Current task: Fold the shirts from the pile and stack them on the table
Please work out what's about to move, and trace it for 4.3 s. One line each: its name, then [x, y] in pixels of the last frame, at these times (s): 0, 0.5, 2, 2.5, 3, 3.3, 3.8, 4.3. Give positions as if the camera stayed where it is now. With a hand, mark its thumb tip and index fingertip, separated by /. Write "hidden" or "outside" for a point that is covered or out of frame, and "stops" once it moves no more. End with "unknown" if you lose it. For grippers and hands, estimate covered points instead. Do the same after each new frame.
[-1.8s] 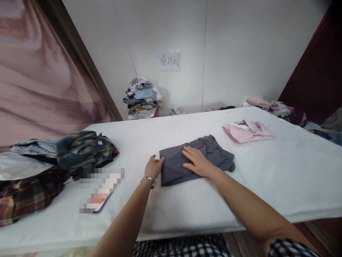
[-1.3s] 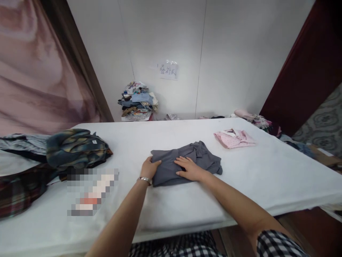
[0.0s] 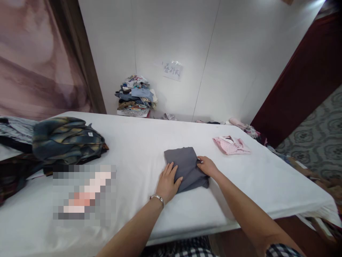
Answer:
gray shirt: [186, 168] [185, 167] [236, 123] [220, 138] stops
blue and yellow plaid shirt: [67, 141] [67, 141] [67, 141] [67, 141] [67, 141] [67, 141] [77, 143] [100, 133]
right hand: [198, 165]/[196, 157] [195, 155]/[193, 162] [238, 144]/[239, 142] unknown

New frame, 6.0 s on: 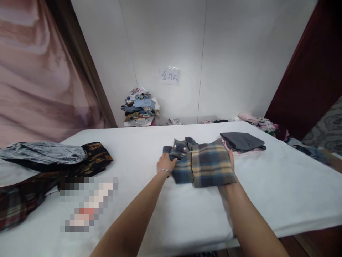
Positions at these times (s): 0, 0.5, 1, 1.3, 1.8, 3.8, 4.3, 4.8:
blue and yellow plaid shirt: [199, 163] [179, 160] [172, 168] [171, 168] [179, 167] [168, 130] [149, 130] [174, 176]
left hand: [176, 158]/[171, 155] [142, 154]/[141, 154] [145, 170]/[140, 165] [140, 172]/[137, 165] [138, 168]/[135, 163] [102, 127]/[103, 129] unknown
right hand: [228, 148]/[213, 148] [212, 155]/[211, 154] [183, 172]/[185, 161] [193, 159]/[195, 161] [219, 144]/[221, 145] [210, 92]/[208, 94] [213, 90]/[197, 101] [212, 162]/[212, 162]

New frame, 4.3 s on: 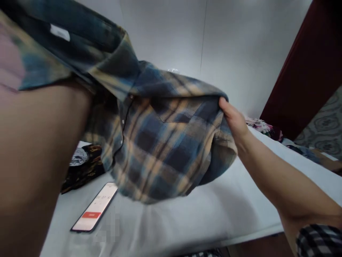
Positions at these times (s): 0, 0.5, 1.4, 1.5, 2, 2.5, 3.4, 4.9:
blue and yellow plaid shirt: [158, 132] [178, 176] [173, 175] [173, 176] [169, 176] [168, 184] [167, 175] [167, 167]
right hand: [221, 96]/[204, 105] [214, 163]/[214, 163] [215, 167]/[216, 156] [218, 166]/[217, 157] [219, 185]/[212, 180] [195, 158]/[197, 146] [212, 143]/[213, 139] [200, 187]/[202, 169]

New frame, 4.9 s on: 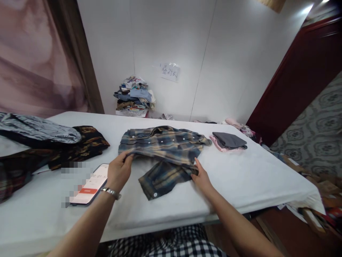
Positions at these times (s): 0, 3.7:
left hand: [131, 155]/[135, 153] [116, 167]/[113, 164]
right hand: [193, 174]/[195, 159] [221, 158]/[221, 160]

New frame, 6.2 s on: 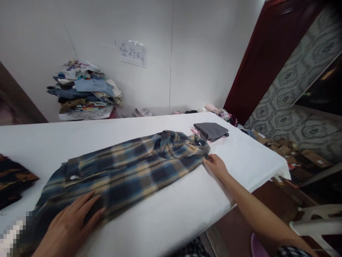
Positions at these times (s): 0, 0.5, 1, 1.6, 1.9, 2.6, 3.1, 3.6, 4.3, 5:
blue and yellow plaid shirt: [128, 175] [126, 175] [126, 177] [135, 172] [140, 171] [146, 163] [141, 171] [141, 172] [134, 174] [135, 173]
right hand: [205, 158]/[206, 157] [213, 158]/[211, 159] [209, 160]/[206, 159] [189, 163]/[184, 163] [189, 161]/[185, 160] [190, 161]/[187, 158] [192, 159]/[192, 150] [193, 166]/[189, 164] [201, 166]/[197, 162] [194, 173]/[191, 162]

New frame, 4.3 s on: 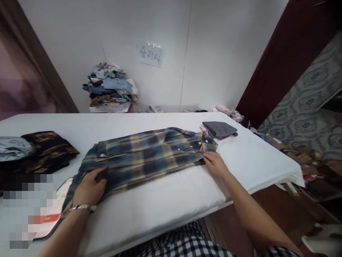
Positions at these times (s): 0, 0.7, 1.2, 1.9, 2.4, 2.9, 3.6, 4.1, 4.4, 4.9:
blue and yellow plaid shirt: [147, 159] [148, 158] [153, 159] [150, 162] [149, 167] [150, 169] [148, 167] [147, 166] [148, 168] [148, 163]
right hand: [206, 158]/[203, 155] [199, 164]/[197, 155] [188, 155]/[186, 148] [167, 114]/[165, 117] [167, 127]/[165, 122] [160, 126]/[160, 126] [181, 127]/[181, 129] [169, 122]/[170, 126] [159, 122]/[160, 123] [172, 131]/[169, 130]

